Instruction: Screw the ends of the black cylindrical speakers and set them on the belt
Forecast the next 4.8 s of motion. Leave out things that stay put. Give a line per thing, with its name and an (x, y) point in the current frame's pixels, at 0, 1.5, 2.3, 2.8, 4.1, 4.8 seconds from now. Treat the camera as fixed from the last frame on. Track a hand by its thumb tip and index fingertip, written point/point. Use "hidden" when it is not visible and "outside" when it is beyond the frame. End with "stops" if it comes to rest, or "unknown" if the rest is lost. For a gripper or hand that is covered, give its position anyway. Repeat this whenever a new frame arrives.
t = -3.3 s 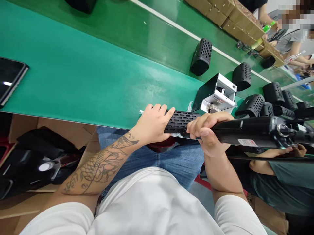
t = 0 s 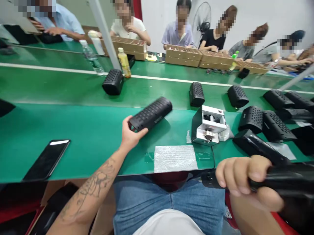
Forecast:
black electric screwdriver: (270, 180) (288, 209) (246, 128) (250, 131) (246, 170) (257, 153)
black perforated cylindrical speaker: (151, 115) (166, 96) stops
black perforated cylindrical speaker: (251, 119) hidden (176, 160) (178, 159) (179, 157) (180, 157)
right hand: (275, 209)/(254, 187) (273, 200)/(263, 195) (235, 122)/(235, 122) (234, 125)/(236, 126) (215, 167)/(223, 170) (235, 149)/(239, 145)

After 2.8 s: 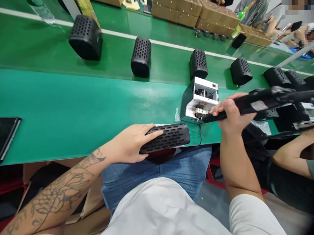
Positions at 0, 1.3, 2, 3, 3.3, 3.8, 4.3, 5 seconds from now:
black electric screwdriver: (245, 105) (235, 149) (252, 131) (207, 168) (195, 157) (195, 154) (235, 100) hidden
left hand: (145, 151)/(161, 132) (147, 150)/(162, 129) (148, 149)/(162, 130) (153, 151)/(142, 124) (153, 151)/(142, 124) (151, 151)/(143, 125) (150, 151)/(142, 127) (153, 152)/(145, 124)
right hand: (228, 98)/(230, 101) (199, 147)/(208, 149) (227, 125)/(231, 122) (178, 169)/(184, 158) (163, 159)/(177, 155) (159, 165)/(168, 160) (217, 91)/(224, 97) unknown

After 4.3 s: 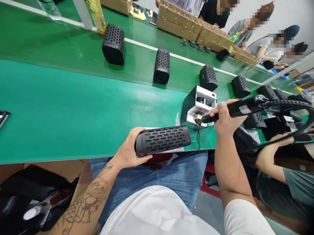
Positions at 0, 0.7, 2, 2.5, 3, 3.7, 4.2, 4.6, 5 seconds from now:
black electric screwdriver: (235, 109) hidden (165, 173) (232, 139) (230, 111) outside (251, 154) (239, 152) (237, 157)
black perforated cylindrical speaker: (163, 140) (165, 139) (165, 142) (162, 145) (158, 149) (162, 137) (163, 138) stops
left hand: (149, 154)/(145, 129) (154, 155)/(147, 126) (152, 156)/(146, 130) (137, 164)/(144, 137) (141, 167)/(146, 152) (162, 148)/(166, 125) (165, 150)/(168, 126) stops

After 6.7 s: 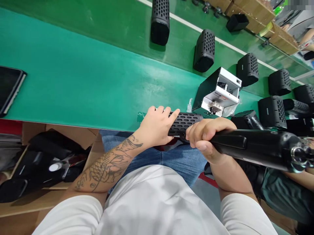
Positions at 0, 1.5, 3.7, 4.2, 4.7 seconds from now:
black electric screwdriver: (245, 145) (239, 163) (269, 103) (274, 122) (279, 143)
black perforated cylindrical speaker: (205, 50) (205, 50) (205, 50) (184, 9) (197, 7)
black perforated cylindrical speaker: (175, 124) (170, 126) (152, 7) (160, 18) (160, 18)
left hand: (173, 134)/(175, 110) (161, 136)/(159, 106) (153, 23)/(134, 13) (185, 50)/(166, 34) (161, 59)/(141, 37)
right hand: (194, 146)/(204, 144) (186, 180)/(195, 153) (242, 95)/(243, 103) unknown

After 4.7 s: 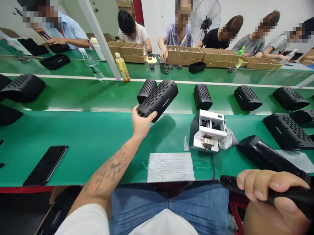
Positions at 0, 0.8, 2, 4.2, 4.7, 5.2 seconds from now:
black electric screwdriver: (275, 193) (270, 212) (251, 183) hidden hidden hidden
black perforated cylindrical speaker: (158, 101) (172, 169) (171, 169) (168, 173) stops
left hand: (155, 114)/(140, 106) (157, 182)/(152, 153) (158, 185)/(153, 154) (177, 217)/(181, 206) (180, 216)/(181, 211) (163, 204)/(158, 183)
right hand: (281, 199)/(275, 195) (226, 200)/(233, 195) (232, 179)/(242, 162) unknown

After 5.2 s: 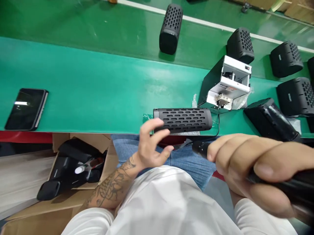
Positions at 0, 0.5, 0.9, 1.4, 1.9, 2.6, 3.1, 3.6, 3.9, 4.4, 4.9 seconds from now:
black electric screwdriver: hidden (247, 133) (240, 126) (239, 132) (305, 77) (289, 83) (280, 87) (245, 107) (197, 136) (196, 128) hidden
black perforated cylindrical speaker: (183, 119) (181, 120) (181, 121) (181, 121) (180, 120) (180, 120) (180, 120) (180, 120) (177, 121) (178, 120) (176, 123)
left hand: (172, 148)/(169, 130) (166, 137)/(160, 106) (166, 136)/(163, 108) (166, 135)/(162, 107) (164, 133)/(160, 107) (165, 133)/(161, 106) (165, 133)/(160, 106) (167, 134)/(163, 106) (168, 134)/(164, 107) (170, 135)/(165, 107) (171, 137)/(157, 115)

